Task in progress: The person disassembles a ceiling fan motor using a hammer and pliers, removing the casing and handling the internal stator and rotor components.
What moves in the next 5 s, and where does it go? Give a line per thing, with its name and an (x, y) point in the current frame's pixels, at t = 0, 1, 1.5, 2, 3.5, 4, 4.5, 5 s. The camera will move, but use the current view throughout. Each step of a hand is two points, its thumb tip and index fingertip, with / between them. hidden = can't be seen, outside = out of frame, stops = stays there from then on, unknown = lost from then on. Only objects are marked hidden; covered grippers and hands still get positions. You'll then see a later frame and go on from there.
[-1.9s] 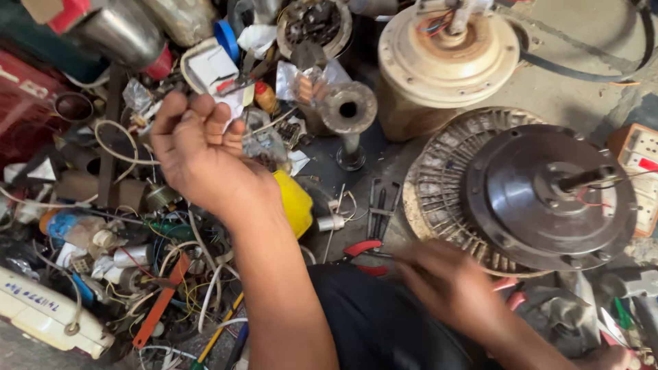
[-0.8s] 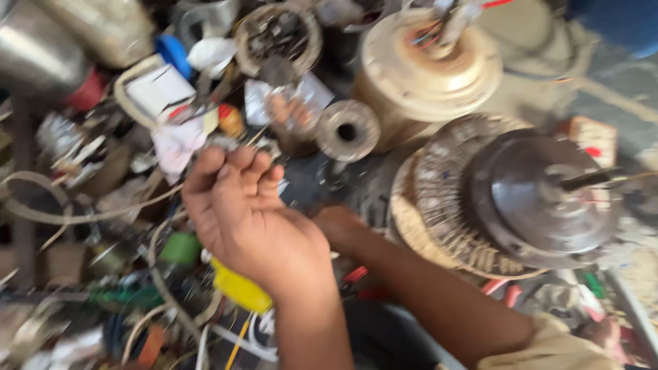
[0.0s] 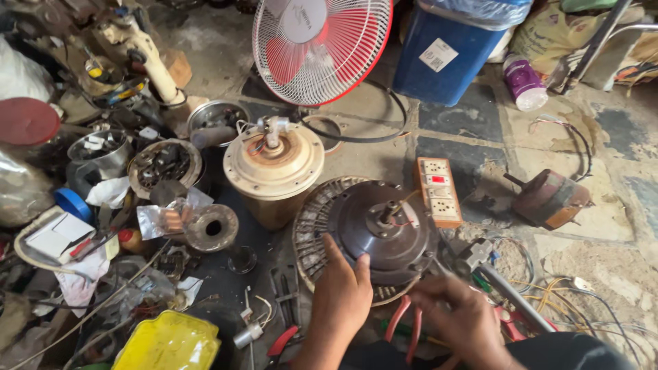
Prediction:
left hand: (361, 260)/(324, 238) (330, 218)/(328, 210) stops
right hand: (412, 307)/(411, 299) (432, 204)/(434, 194) (430, 215)/(428, 206) (429, 219)/(426, 208) (426, 223)/(425, 212) stops

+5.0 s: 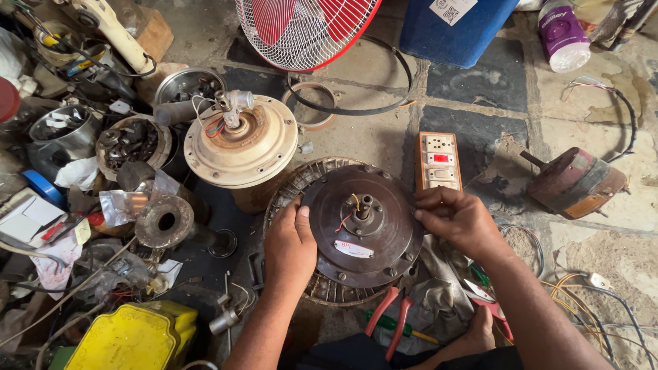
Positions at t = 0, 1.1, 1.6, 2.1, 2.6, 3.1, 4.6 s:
hammer with dark metal handle: hidden hidden (511, 292) (522, 302) (531, 224) (463, 190) (450, 171)
left hand: (302, 207)/(305, 198) (302, 210)/(299, 204) (297, 198)/(296, 194) (300, 199)/(301, 188) (297, 194)/(305, 196) (300, 195)/(309, 192) (299, 205)/(302, 193)
right hand: (421, 215)/(417, 206) (420, 214)/(415, 203) (407, 240)/(414, 236) (487, 281)/(493, 262) (516, 242)/(538, 224) (438, 201)/(464, 183) (438, 181)/(460, 161)

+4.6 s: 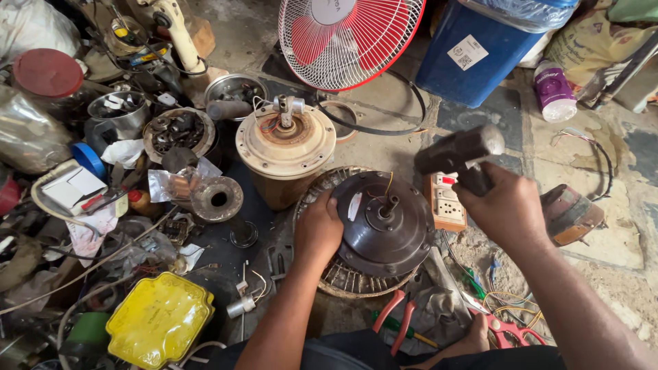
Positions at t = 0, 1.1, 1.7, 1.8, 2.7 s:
dark brown ceiling fan motor: (380, 223) (379, 222) (386, 237) (386, 237) (380, 228)
hammer with dark metal handle: (473, 177) (464, 185) (495, 296) (485, 288) (475, 271)
left hand: (332, 199)/(332, 191) (335, 187)/(335, 188) (307, 203)/(303, 206) (284, 195)/(284, 199) (339, 189)/(337, 190)
right hand: (457, 189)/(475, 174) (452, 203)/(461, 185) (457, 284)/(463, 268) (451, 283)/(454, 264) (382, 329)/(382, 304)

